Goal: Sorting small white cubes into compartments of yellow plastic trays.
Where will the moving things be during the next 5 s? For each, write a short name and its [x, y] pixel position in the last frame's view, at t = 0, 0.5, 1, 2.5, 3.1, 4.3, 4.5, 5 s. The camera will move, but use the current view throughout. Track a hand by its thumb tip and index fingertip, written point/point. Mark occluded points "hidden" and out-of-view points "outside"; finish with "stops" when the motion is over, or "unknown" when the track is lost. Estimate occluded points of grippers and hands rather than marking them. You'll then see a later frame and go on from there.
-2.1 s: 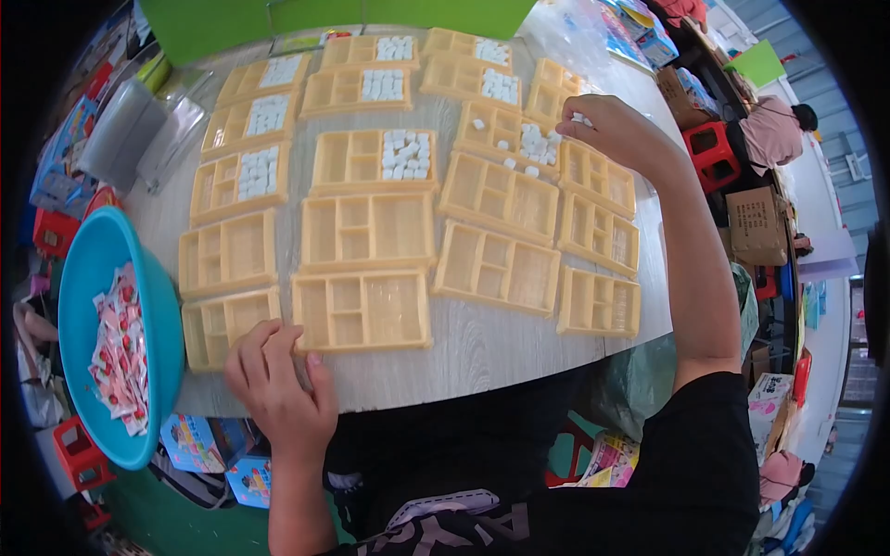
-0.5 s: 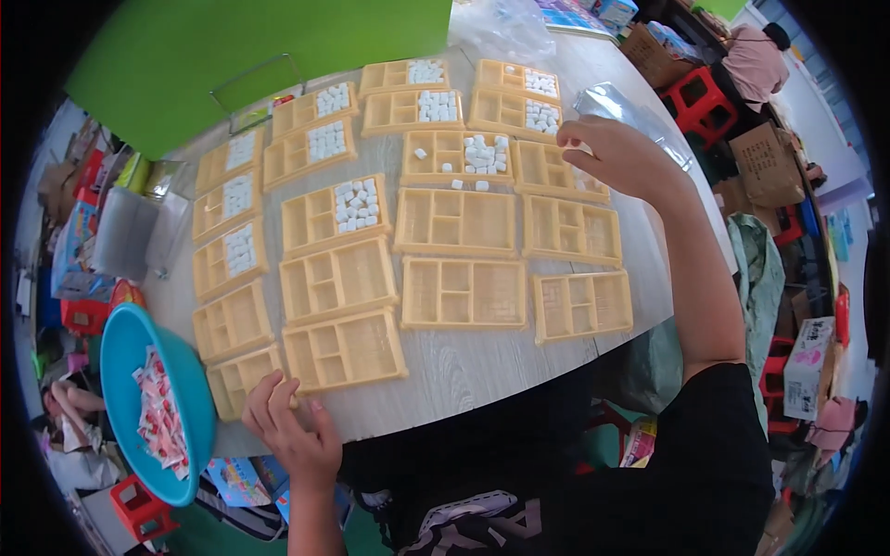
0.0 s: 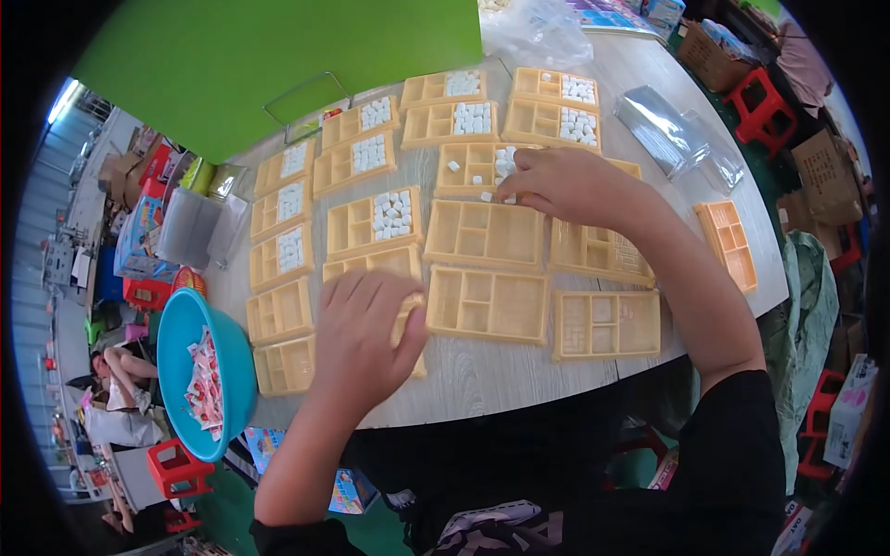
small white cube: [510, 199] [535, 172] [534, 152] hidden hidden hidden hidden hidden
left hand: [418, 310]/[416, 293] [483, 192]/[480, 178] [505, 182]/[507, 165] [502, 176]/[501, 161] [500, 176]/[496, 161] [505, 185]/[501, 167] [498, 181]/[495, 170] [506, 177]/[504, 167]
right hand: [523, 200]/[508, 196] [534, 187]/[532, 178] [541, 153]/[544, 148] [543, 150]/[542, 138] [540, 156]/[546, 147] [539, 181]/[544, 176] stops

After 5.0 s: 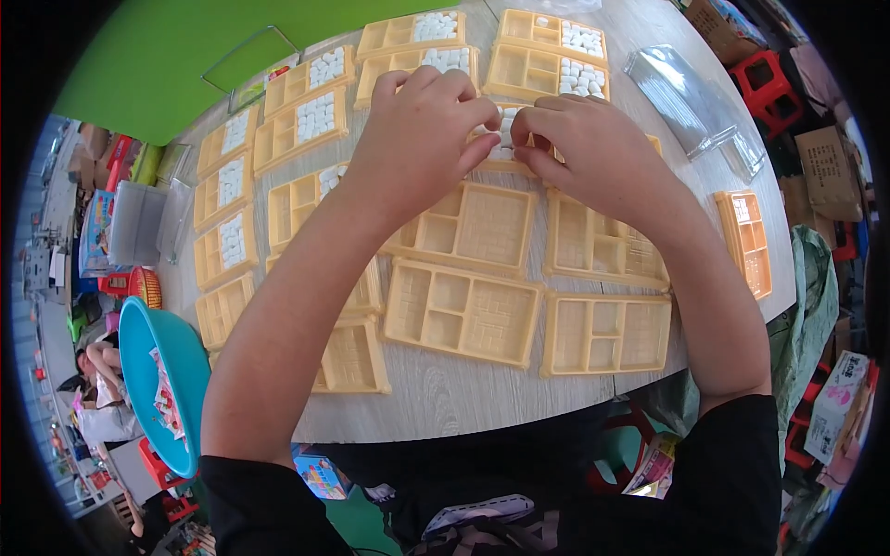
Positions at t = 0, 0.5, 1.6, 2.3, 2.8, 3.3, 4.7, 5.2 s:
small white cube: hidden [459, 171] [466, 174] [384, 126] hidden hidden hidden hidden
left hand: [486, 141]/[484, 128] [467, 132]/[461, 121] [447, 178]/[463, 174] [393, 133]/[394, 125] [423, 121]/[426, 120] [421, 122]/[424, 121] [582, 120]/[570, 100] [397, 252]/[392, 228]
right hand: [526, 147]/[535, 141] [531, 143]/[538, 141] [533, 140]/[540, 133] [472, 139]/[475, 131] [468, 148]/[478, 141] [480, 147]/[481, 146] [673, 140]/[665, 118] outside

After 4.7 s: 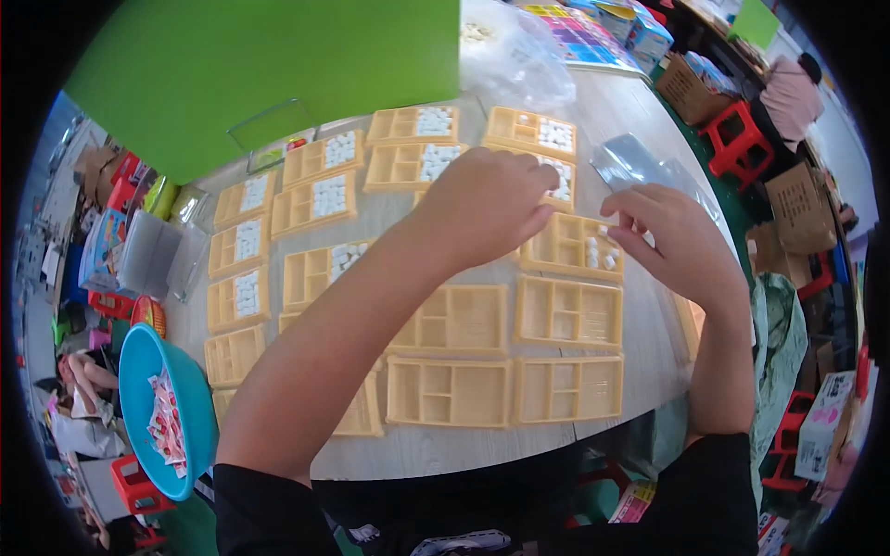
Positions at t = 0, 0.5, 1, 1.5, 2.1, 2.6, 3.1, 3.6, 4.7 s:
handful of small white cubes: hidden hidden hidden hidden [607, 190] [605, 211] [600, 222] [599, 241] [605, 243]
left hand: [549, 214]/[540, 196] [402, 321]/[399, 303] [365, 332]/[365, 319] [372, 356]/[378, 330] [462, 388]/[484, 357] [535, 381]/[556, 346] [555, 273]/[561, 247] [576, 249]/[584, 229] [582, 255]/[591, 227]
right hand: [624, 225]/[619, 206] [506, 26]/[500, 22] [450, 59]/[447, 52] [475, 20]/[488, 12] [591, 191]/[605, 186] [593, 217]/[612, 214] [583, 232]/[610, 227] [602, 226]/[616, 228] [614, 215]/[616, 212]

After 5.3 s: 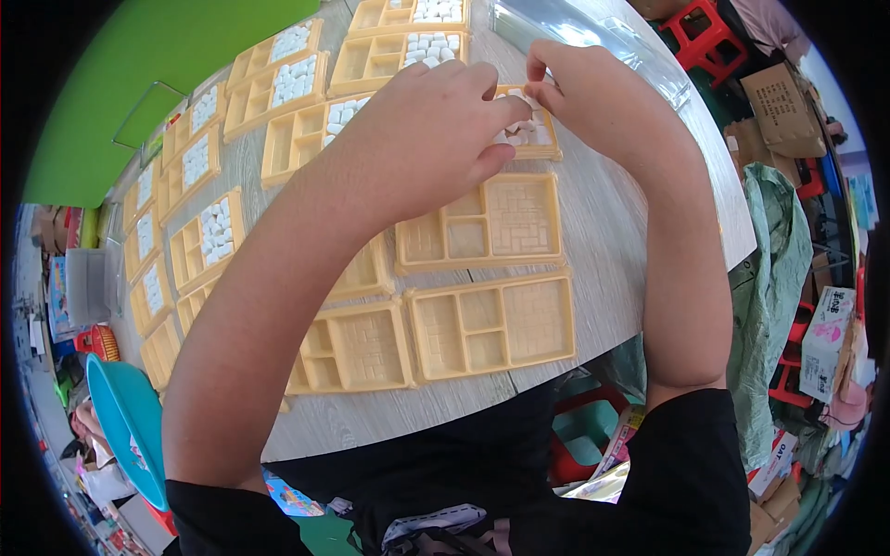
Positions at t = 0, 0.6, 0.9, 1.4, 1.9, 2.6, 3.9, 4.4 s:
left hand: [499, 145]/[507, 118] [504, 145]/[502, 108] [507, 143]/[504, 105] [504, 143]/[502, 97] [493, 146]/[493, 103] [494, 145]/[499, 104] [496, 156]/[491, 122] [497, 157]/[494, 126]
right hand: [536, 87]/[546, 87] [543, 97]/[545, 91] [545, 93]/[551, 90] [539, 87]/[547, 81] [543, 87]/[542, 87] [536, 101]/[539, 91] [529, 99]/[542, 97] [528, 108]/[532, 100]

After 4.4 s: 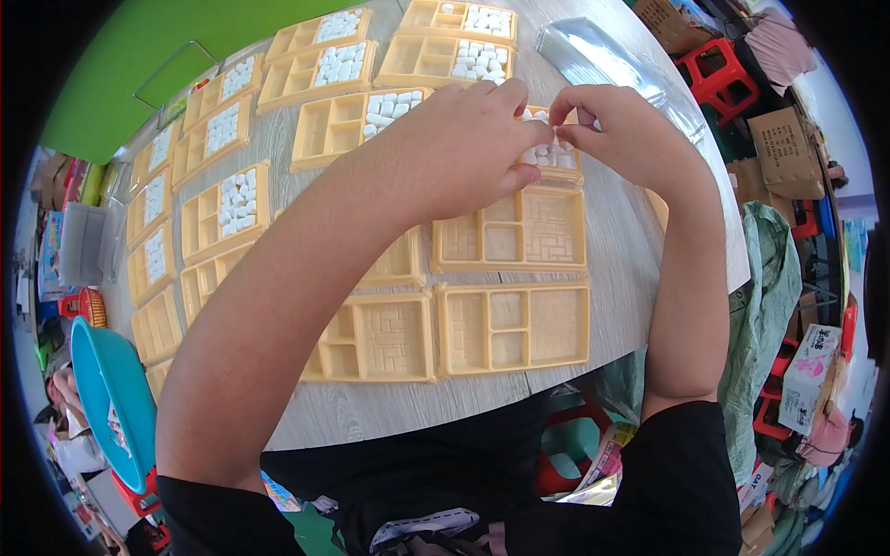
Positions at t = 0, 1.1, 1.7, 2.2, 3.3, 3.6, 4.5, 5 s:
handful of small white cubes: hidden hidden hidden hidden hidden hidden [158, 285] [164, 249]
left hand: [530, 168]/[528, 139] [522, 164]/[523, 127] [487, 174]/[498, 127] [330, 409]/[326, 377] [237, 412]/[236, 403] [247, 417]/[246, 408] [253, 408]/[247, 400] [249, 418]/[242, 419]
right hand: [562, 128]/[565, 120] [568, 132]/[576, 126] [560, 133]/[576, 128] [556, 139]/[577, 135] [571, 153]/[579, 149] [576, 130]/[582, 125] [120, 275]/[125, 286] [115, 212]/[118, 227]

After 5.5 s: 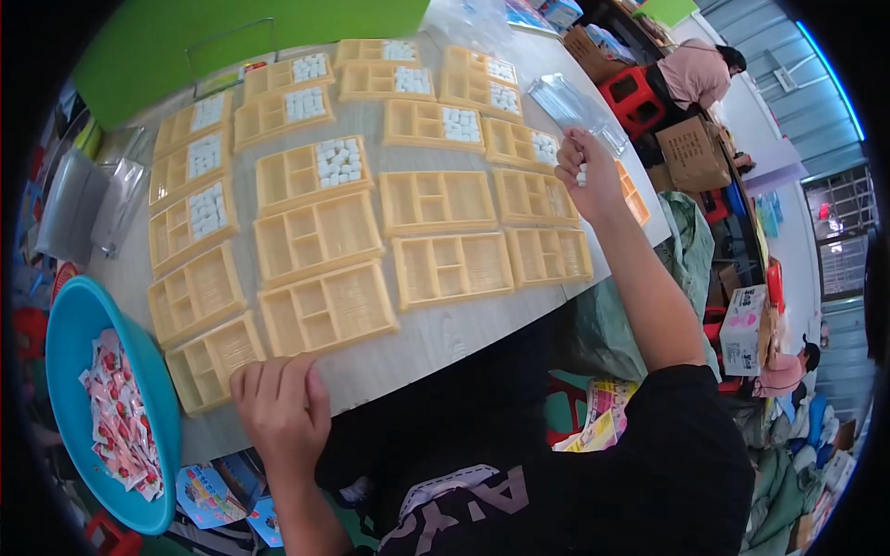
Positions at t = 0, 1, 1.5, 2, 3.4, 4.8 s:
handful of small white cubes: [581, 172] [558, 195] [558, 203] stops
small white cube: hidden [545, 228] [542, 231] [563, 196] hidden hidden
left hand: [310, 374]/[309, 364] [297, 381]/[297, 370] [295, 378]/[294, 367] [296, 382]/[295, 371] [331, 386]/[324, 372] [274, 371]/[272, 362]
right hand: [574, 130]/[567, 136] [562, 226]/[554, 221] [552, 233]/[543, 228] [576, 205]/[571, 194] outside [548, 190]/[551, 186]

